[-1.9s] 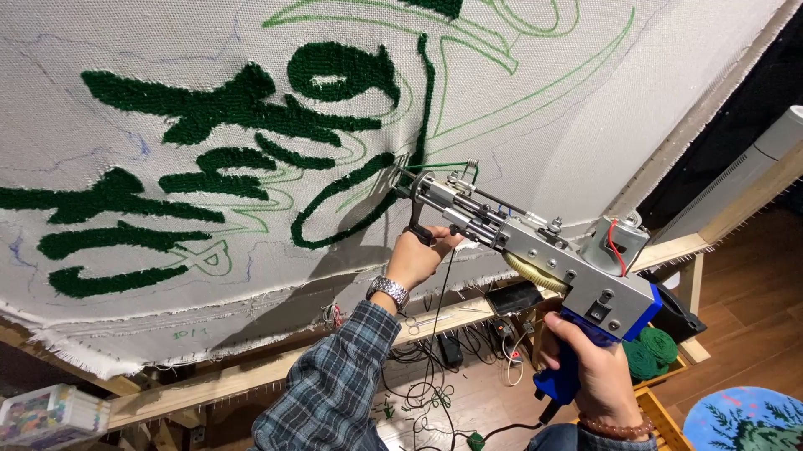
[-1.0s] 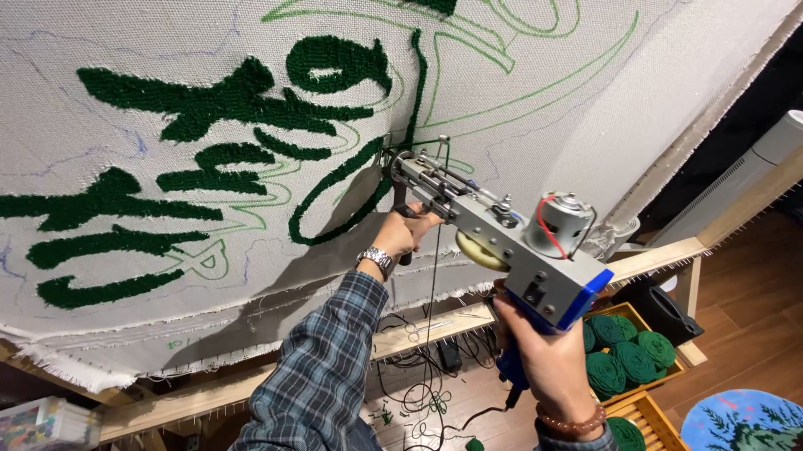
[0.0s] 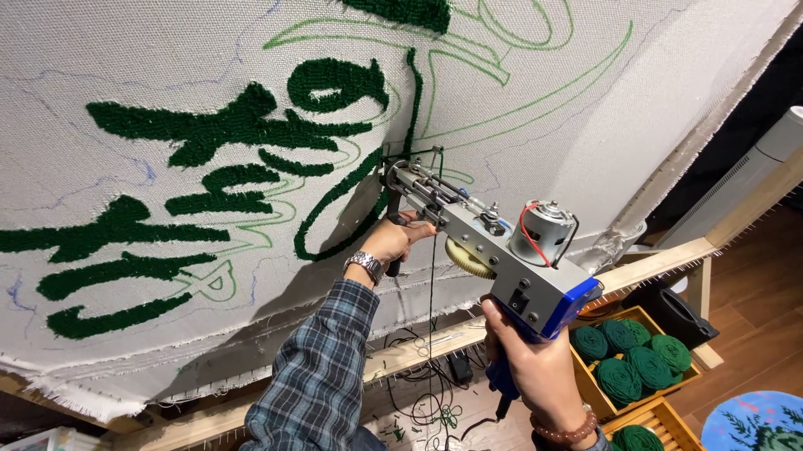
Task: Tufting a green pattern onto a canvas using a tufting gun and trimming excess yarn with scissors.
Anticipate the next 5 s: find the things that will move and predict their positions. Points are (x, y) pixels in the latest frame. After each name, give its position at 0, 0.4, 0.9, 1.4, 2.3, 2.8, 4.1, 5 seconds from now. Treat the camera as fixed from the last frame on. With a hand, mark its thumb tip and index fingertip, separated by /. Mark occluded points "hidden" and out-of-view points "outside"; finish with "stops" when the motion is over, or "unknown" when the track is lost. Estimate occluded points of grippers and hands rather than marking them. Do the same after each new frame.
silver and blue tufting gun: (502, 263) (503, 256) (514, 251) (569, 278) (595, 296) (570, 282) (505, 250) (535, 251)
left hand: (436, 228)/(418, 218) (438, 222)/(419, 212) (444, 217)/(442, 218) (477, 252)/(481, 260) (492, 269)/(499, 270) (485, 276)/(482, 280) (444, 221)/(448, 230) (459, 223)/(453, 223)
right hand: (486, 314)/(495, 307) (490, 307)/(497, 315) (498, 303)/(506, 315) (573, 345)/(586, 360) (597, 357)/(607, 360) (578, 344)/(562, 335) (498, 307)/(506, 306) (525, 308)/(534, 316)

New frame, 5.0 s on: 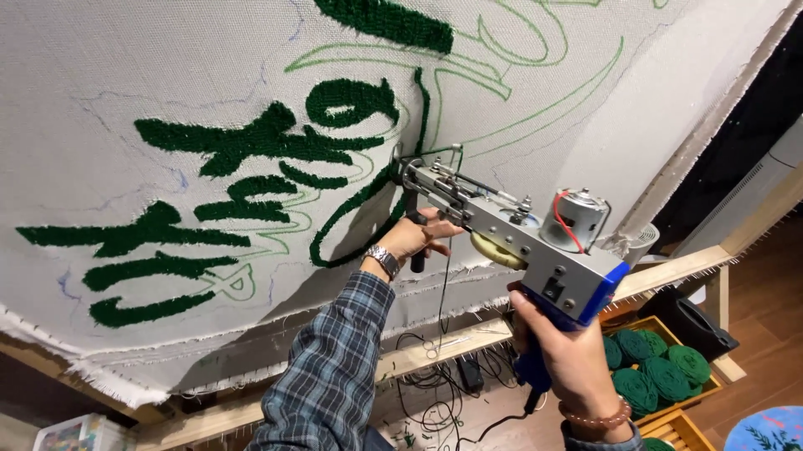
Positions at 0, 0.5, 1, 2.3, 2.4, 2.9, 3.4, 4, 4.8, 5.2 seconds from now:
silver and blue tufting gun: (527, 251) (595, 279) (566, 282) (508, 242) (508, 243) (515, 242) (578, 278) (565, 282) (549, 267) (533, 255)
left hand: (457, 226)/(453, 226) (496, 249)/(496, 260) (485, 262)/(457, 264) (449, 214)/(447, 219) (448, 216)/(446, 219) (449, 218)/(434, 211) (488, 253)/(494, 255) (486, 267)/(483, 271) (476, 248)/(471, 254) (464, 236)/(443, 237)
right hand: (514, 301)/(524, 309) (594, 336)/(607, 350) (568, 345)/(576, 347) (497, 296)/(502, 297) (498, 295)/(503, 295) (503, 288)/(513, 302) (578, 333)/(588, 349) (569, 345)/(582, 357) (549, 324)/(562, 334) (532, 311)/(538, 312)

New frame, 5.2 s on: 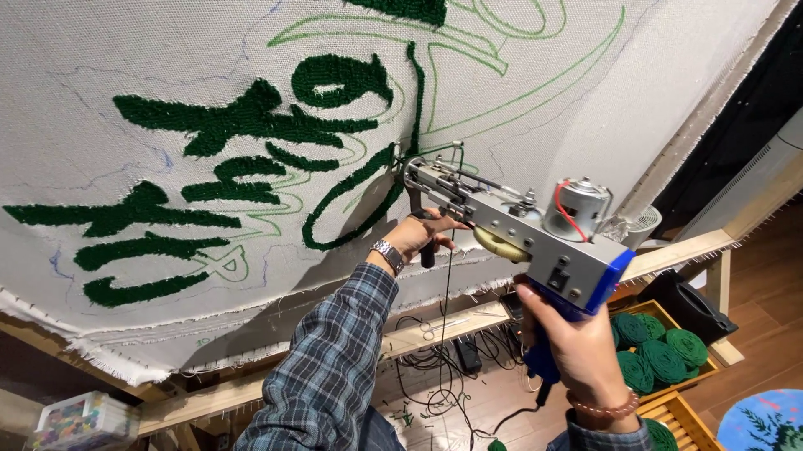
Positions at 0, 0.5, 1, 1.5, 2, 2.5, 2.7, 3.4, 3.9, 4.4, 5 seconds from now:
silver and blue tufting gun: (527, 238) (501, 225) (503, 218) (528, 232) (598, 274) (605, 277) (602, 282) (603, 285) (606, 288) (606, 287) (588, 286)
left hand: (458, 219)/(437, 220) (441, 202)/(440, 209) (441, 194)/(434, 195) (459, 211)/(448, 214) (501, 241)/(502, 249) (390, 167)/(411, 181) (398, 168)/(407, 170) (405, 173)/(412, 183) (418, 164)/(428, 178) (417, 185)/(410, 191) (442, 258)/(446, 230)
right hand: (522, 294)/(529, 295) (489, 275)/(497, 276) (491, 267)/(499, 263) (520, 284)/(530, 299) (597, 331)/(604, 330) (598, 331)/(607, 344) (596, 340)/(603, 344) (597, 343)/(608, 337) (605, 344)/(612, 336) (604, 341)/(614, 345) (588, 345)/(596, 349)

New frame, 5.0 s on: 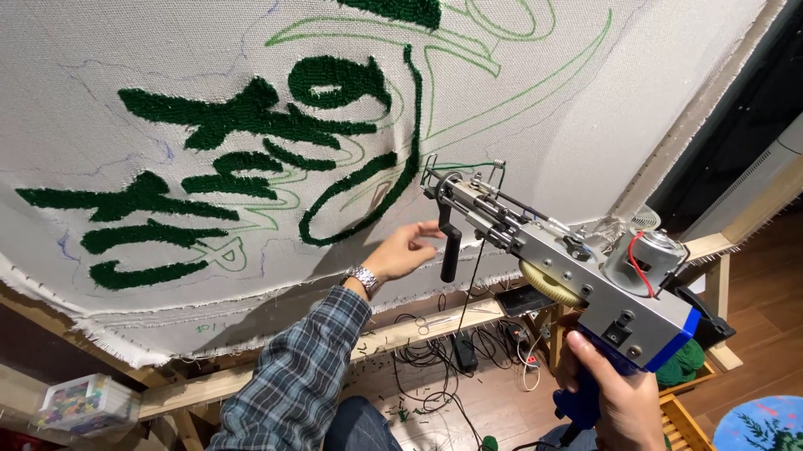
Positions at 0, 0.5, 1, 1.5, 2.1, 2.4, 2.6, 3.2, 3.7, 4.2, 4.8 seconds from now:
silver and blue tufting gun: (572, 278) (548, 270) (545, 261) (509, 234) (489, 228) (496, 225) (515, 232) (589, 262) (554, 262) (537, 249) (495, 230)
left hand: (435, 251)/(441, 225) (471, 248)/(459, 234) (468, 245)/(462, 259) (455, 216)/(429, 228) (440, 207)/(434, 203) (443, 204)/(438, 201) (453, 219)/(450, 208) (491, 246)/(499, 244) (474, 251)/(481, 245) (468, 241)/(473, 235) (448, 213)/(443, 217)
right hand: (570, 334)/(579, 339) (543, 322)/(552, 329) (536, 309)/(540, 311) (497, 283)/(509, 278) (470, 277)/(489, 267) (479, 272)/(493, 269) (502, 282)/(513, 292) (587, 323)/(598, 332) (549, 315)/(555, 321) (533, 304)/(539, 302) (482, 284)/(490, 280)

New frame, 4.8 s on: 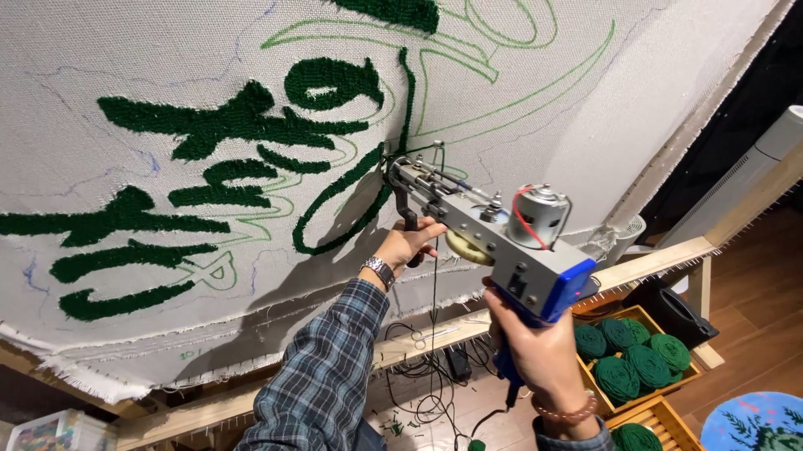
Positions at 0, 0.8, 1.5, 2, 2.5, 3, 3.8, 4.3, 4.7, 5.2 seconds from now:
silver and blue tufting gun: (499, 246) (496, 232) (553, 263) (588, 285) (552, 275) (530, 258) (492, 233) (497, 225) (536, 245) (590, 273)
left hand: (447, 226)/(442, 230) (441, 213)/(443, 210) (473, 246)/(477, 251) (492, 264)/(496, 259) (472, 263)/(475, 257) (463, 246)/(465, 242) (438, 217)/(436, 214) (442, 207)/(439, 206) (467, 236)/(463, 226) (492, 256)/(495, 258)
right hand: (491, 304)/(498, 299) (483, 286)/(493, 279) (551, 321)/(541, 307) (589, 346)/(595, 353) (553, 335)/(566, 351) (528, 312)/(539, 322) (480, 283)/(495, 269) (486, 275)/(494, 270) (529, 298)/(539, 318) (593, 334)/(603, 350)

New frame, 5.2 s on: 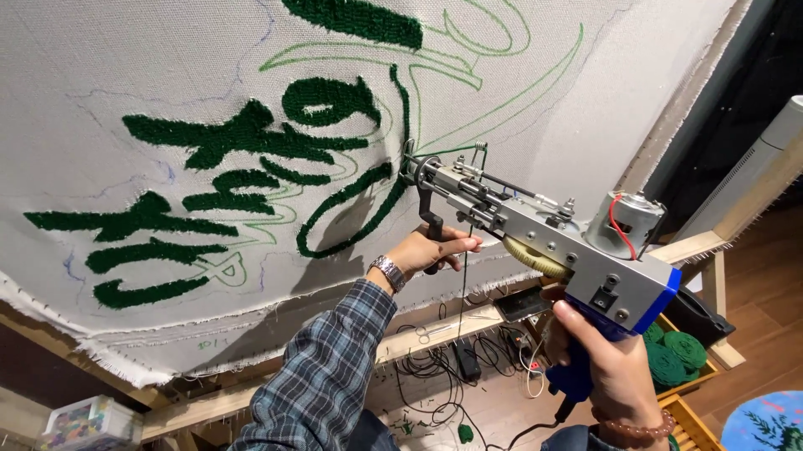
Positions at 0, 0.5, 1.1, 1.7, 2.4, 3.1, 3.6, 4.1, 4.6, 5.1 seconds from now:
silver and blue tufting gun: (560, 253) (532, 255) (519, 249) (473, 283) (371, 318) (359, 319) (419, 311) (319, 315) (285, 316) (268, 325)
green yarn strand: (463, 296) (463, 296) (463, 296) (463, 296) (463, 296) (463, 296) (384, 384) (456, 367) (536, 319) hidden
left hand: (474, 244)/(479, 246) (463, 256)/(470, 248) (458, 244)/(462, 241) (392, 298)/(397, 307) (309, 350)/(302, 365) (302, 343)/(314, 347) (354, 330)/(360, 343) (296, 364)/(297, 373) (254, 357)/(257, 383) (236, 360)/(238, 397)
right hand: (555, 305)/(566, 321) (529, 305)/(541, 314) (515, 297)/(523, 304) (527, 330)/(522, 317) (377, 178)/(384, 183) (393, 289)/(391, 282) (383, 415)/(380, 403) (581, 349)/(576, 368) (708, 250)/(689, 263) unknown

